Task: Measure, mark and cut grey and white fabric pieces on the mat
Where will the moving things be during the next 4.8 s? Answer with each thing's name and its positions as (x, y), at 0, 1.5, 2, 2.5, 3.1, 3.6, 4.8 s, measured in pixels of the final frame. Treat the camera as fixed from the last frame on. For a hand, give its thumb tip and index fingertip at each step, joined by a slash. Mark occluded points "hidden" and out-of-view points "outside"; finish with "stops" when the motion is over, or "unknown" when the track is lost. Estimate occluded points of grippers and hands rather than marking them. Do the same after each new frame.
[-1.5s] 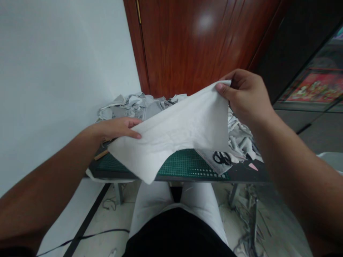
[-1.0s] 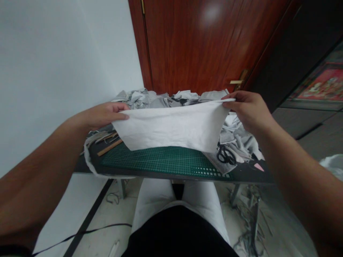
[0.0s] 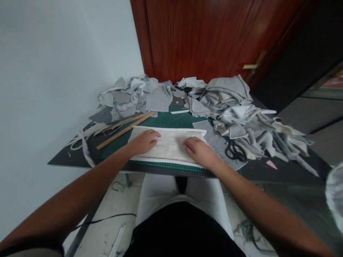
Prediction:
white fabric piece: (169, 146) (165, 140) (165, 142) (165, 142) (165, 142) (165, 142) (167, 139)
wooden ruler: (126, 130) (126, 130) (122, 130) (109, 136) (157, 145) (165, 153) (175, 153)
left hand: (155, 140)/(159, 137) (141, 122)/(142, 116) (120, 137)/(117, 135) (108, 140)/(105, 141) (154, 154)/(154, 149) (161, 158)/(160, 156) (168, 162)/(165, 166)
right hand: (187, 147)/(182, 146) (176, 138)/(176, 132) (170, 140)/(172, 129) (170, 140)/(172, 129) (173, 136)/(173, 127) (177, 131)/(174, 128) (173, 130)/(172, 126)

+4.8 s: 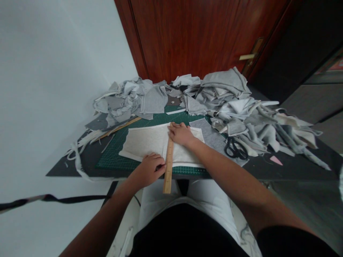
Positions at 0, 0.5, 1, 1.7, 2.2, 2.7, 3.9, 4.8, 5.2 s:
white fabric piece: (161, 143) (160, 145) (160, 145) (159, 149) (156, 149) (158, 150) stops
wooden ruler: (169, 157) (172, 152) (173, 152) (172, 152) (168, 151) (175, 150) (177, 150) stops
left hand: (165, 166)/(161, 171) (163, 168)/(168, 168) (158, 167)/(165, 170) (171, 128)/(173, 128) (167, 133)/(173, 127) (169, 135)/(173, 126) (170, 136)/(175, 130) (177, 146)/(179, 137) (174, 143)/(182, 140)
right hand: (169, 132)/(168, 127) (169, 129)/(171, 121) (168, 132)/(170, 122) (173, 129)/(171, 125) (174, 131)/(172, 125) (175, 129)/(174, 122) (172, 132)/(173, 123) (177, 137)/(178, 133) (185, 162)/(182, 163)

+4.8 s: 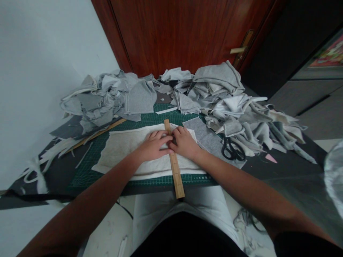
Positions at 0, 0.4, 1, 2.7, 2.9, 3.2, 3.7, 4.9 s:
white fabric piece: (148, 160) (151, 161) (152, 160) (151, 152) (150, 151) (151, 151) (153, 151) (157, 149)
wooden ruler: (173, 156) (173, 155) (173, 156) (174, 158) (175, 159) (174, 158) (176, 162) (172, 143)
left hand: (171, 151)/(173, 141) (168, 149)/(177, 144) (171, 161)/(174, 147) (171, 183)/(170, 169) (171, 173)/(171, 170) (170, 178)/(171, 169) (168, 188)/(171, 170) (173, 127)/(172, 119)
right hand: (171, 142)/(172, 137) (182, 172)/(179, 172) (189, 181)/(182, 179) (182, 201)/(175, 180) (182, 201)/(177, 180) (180, 201)/(174, 179) (175, 206)/(176, 184) (173, 180)/(170, 156)

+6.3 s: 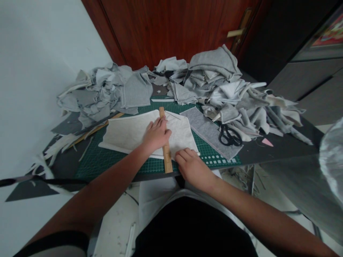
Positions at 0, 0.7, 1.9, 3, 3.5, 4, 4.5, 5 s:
white fabric piece: (145, 134) (146, 130) (147, 138) (148, 139) (151, 148) (154, 141) (149, 142) (147, 143)
left hand: (167, 130)/(168, 122) (166, 123)/(166, 117) (164, 159)/(167, 158) (165, 168)/(165, 153) (165, 126)/(165, 120) (164, 116)/(165, 109) (164, 119)/(168, 113) (163, 121)/(166, 115)
right hand: (179, 164)/(173, 161) (177, 158)/(173, 156) (172, 163)/(168, 152) (171, 169)/(168, 160) (170, 170)/(167, 159) (169, 169)/(166, 159) (168, 130)/(165, 129) (166, 119)/(165, 112)

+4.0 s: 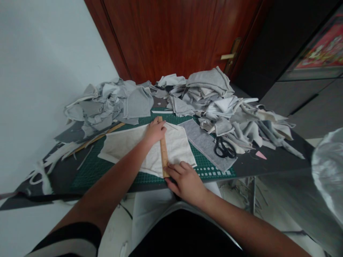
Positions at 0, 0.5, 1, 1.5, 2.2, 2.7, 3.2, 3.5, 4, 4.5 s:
white fabric piece: (152, 151) (147, 151) (145, 153) stops
pink tailor's chalk: (260, 155) (260, 155) (260, 155) (260, 155) (260, 155) (260, 155) (257, 152) (256, 151) (223, 147) (181, 142)
left hand: (164, 127)/(165, 121) (163, 130)/(167, 124) (162, 132)/(165, 126) (164, 144)/(165, 131) (165, 151)/(164, 128) stops
right hand: (166, 180)/(163, 170) (166, 141)/(163, 139) (165, 131)/(165, 124) (165, 131)/(165, 124) (163, 130)/(164, 123) (175, 140)/(172, 131) (256, 161)/(257, 154) (254, 156)/(257, 156) (266, 153)/(268, 152) (179, 145)/(178, 142)

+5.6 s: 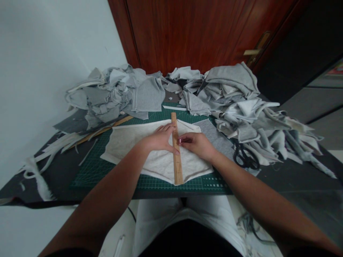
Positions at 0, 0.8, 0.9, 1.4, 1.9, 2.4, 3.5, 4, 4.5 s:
pink tailor's chalk: (180, 141) (178, 137) (179, 137) (183, 133) (180, 137) (181, 136) (181, 140) stops
right hand: (180, 145)/(177, 142) (179, 141)/(177, 139) (179, 140)/(177, 137) (181, 137)/(180, 134) (179, 142)/(178, 139) (178, 137)/(179, 139) (179, 144)/(178, 141) stops

